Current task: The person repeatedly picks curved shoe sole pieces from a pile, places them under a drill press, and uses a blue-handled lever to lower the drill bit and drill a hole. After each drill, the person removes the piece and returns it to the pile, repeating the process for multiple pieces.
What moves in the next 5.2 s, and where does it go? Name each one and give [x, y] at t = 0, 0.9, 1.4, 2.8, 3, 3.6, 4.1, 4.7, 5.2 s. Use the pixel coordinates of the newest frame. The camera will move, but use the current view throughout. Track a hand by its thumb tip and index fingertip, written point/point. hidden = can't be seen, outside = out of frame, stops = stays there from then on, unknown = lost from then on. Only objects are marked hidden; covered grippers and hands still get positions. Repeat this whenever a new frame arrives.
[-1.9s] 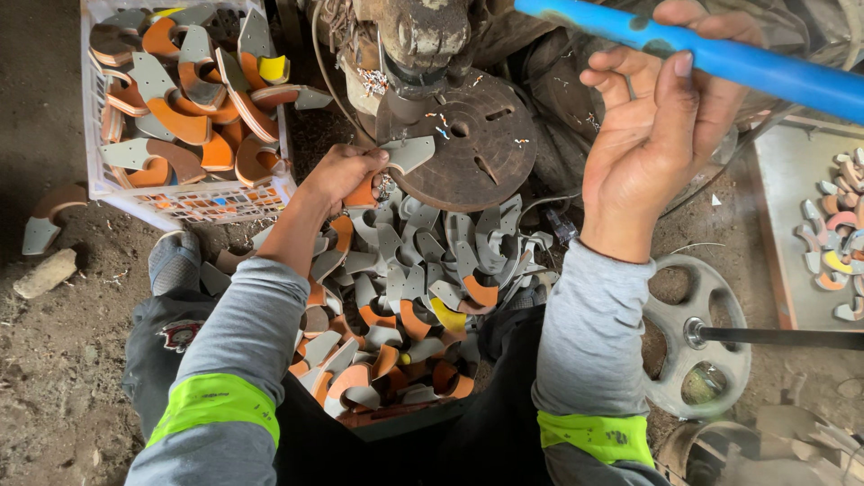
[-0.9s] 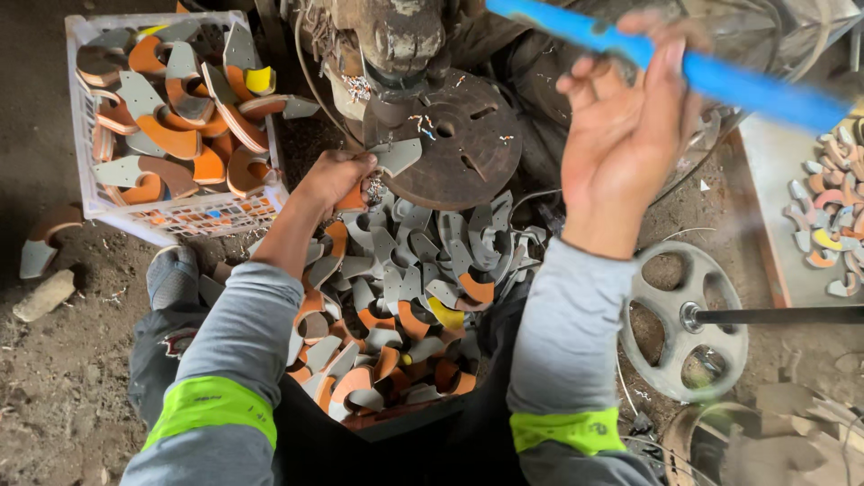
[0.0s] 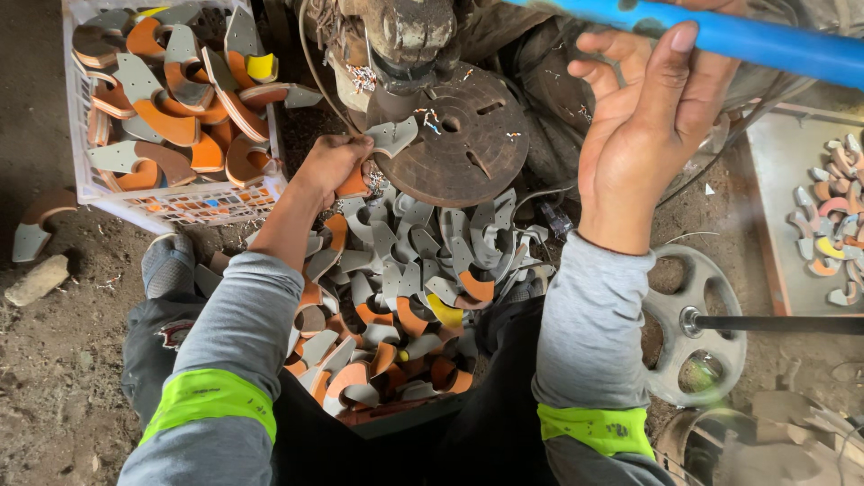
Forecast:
blue drill press lever handle: [709, 32] [583, 118] [697, 43] [706, 53] [691, 50] [695, 42] [691, 41] [697, 39] [710, 36]
curved orange and grey sole piece: [374, 151] [371, 151] [307, 218] [195, 61] stops
curved orange and grey sole piece: hidden hidden hidden [379, 251] [393, 254] [417, 224] [352, 182] [360, 212] [357, 196]
left hand: [373, 141]/[376, 153] [367, 137]/[370, 147] [309, 208]/[302, 215] [354, 222]/[345, 228] [387, 232]/[408, 251] [392, 238]/[404, 242] [354, 169]/[358, 175] [360, 210]/[357, 219] [360, 177]/[356, 190]
right hand: [682, 44]/[709, 4] [631, 129]/[604, 142] [685, 57]/[706, 23] [670, 59]/[682, 28] [675, 53]/[675, 28] [678, 51]/[677, 33] [673, 49]/[677, 27] [681, 42]/[685, 23] [693, 39]/[695, 19]

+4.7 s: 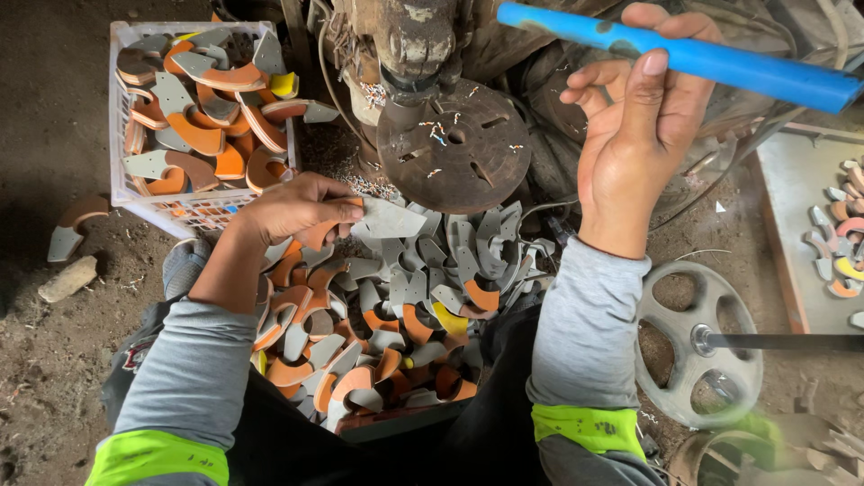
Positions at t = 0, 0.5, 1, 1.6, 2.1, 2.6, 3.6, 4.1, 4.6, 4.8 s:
blue drill press lever handle: [675, 53] [686, 50] [681, 38] [672, 41] [682, 64] [673, 67] [604, 135] [687, 63] [720, 43] outside
curved orange and grey sole piece: [362, 216] [361, 201] [355, 179] [354, 180] [356, 177] [357, 177] [358, 170] [355, 174] [334, 219] [376, 230]
left hand: [361, 214]/[359, 222] [363, 183]/[360, 196] [358, 165]/[358, 179] [355, 165]/[355, 181] [355, 164]/[356, 179] [356, 164]/[357, 178] [357, 156]/[357, 175] [356, 157]/[352, 179] [339, 214]/[340, 210] [371, 250]/[372, 220]
right hand: [659, 55]/[665, 38] [670, 52]/[673, 35] [676, 56]/[689, 25] [679, 57]/[691, 29] [669, 65]/[667, 51] [669, 69]/[667, 55] [661, 142]/[626, 155] outside/[688, 42] outside [630, 52]/outside

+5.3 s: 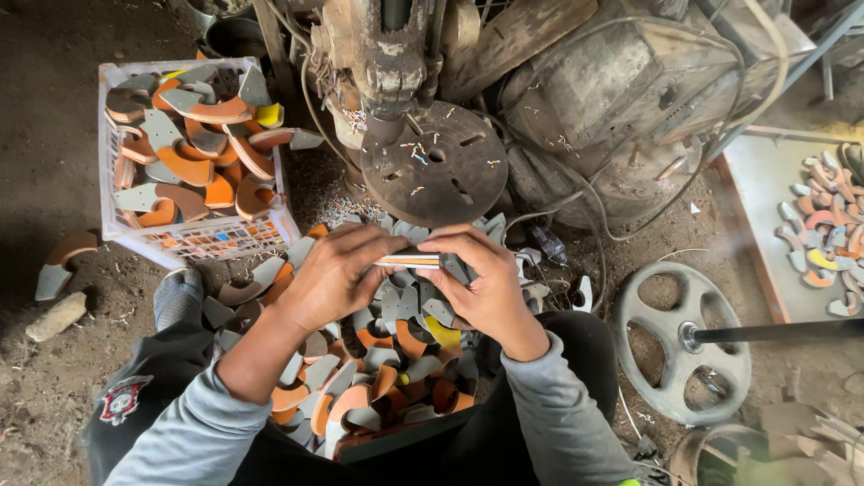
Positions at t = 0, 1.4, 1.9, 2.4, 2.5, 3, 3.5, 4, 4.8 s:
blue drill press lever handle: hidden hidden [517, 15] [624, 67] [622, 71] [623, 82] [495, 20] [615, 57] [613, 56]
curved orange and grey sole piece: [402, 261] [376, 225] [397, 234] [370, 209] [371, 208] [371, 197] stops
left hand: [386, 272]/[402, 240] [379, 217]/[381, 220] [409, 236]/[411, 243] [373, 195]/[373, 208] [373, 193]/[372, 206] [370, 182]/[372, 194] stops

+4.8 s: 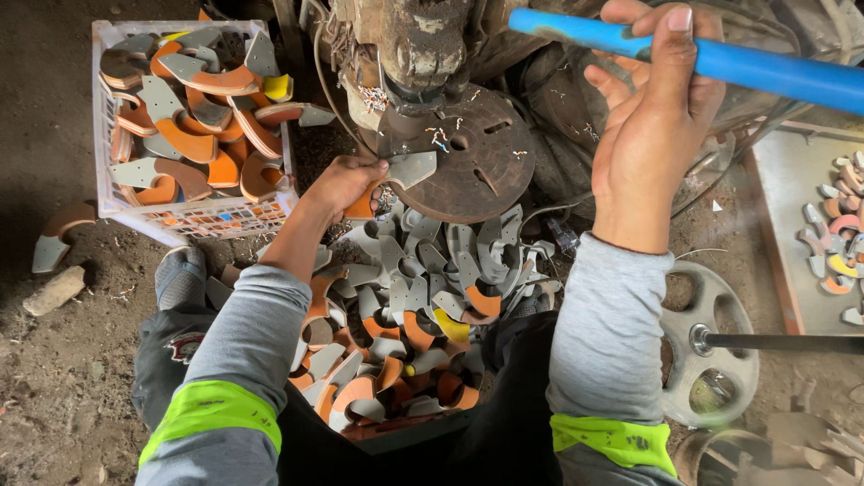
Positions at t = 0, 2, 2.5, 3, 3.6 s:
left hand: [388, 163]/[390, 180] [383, 153]/[382, 174] stops

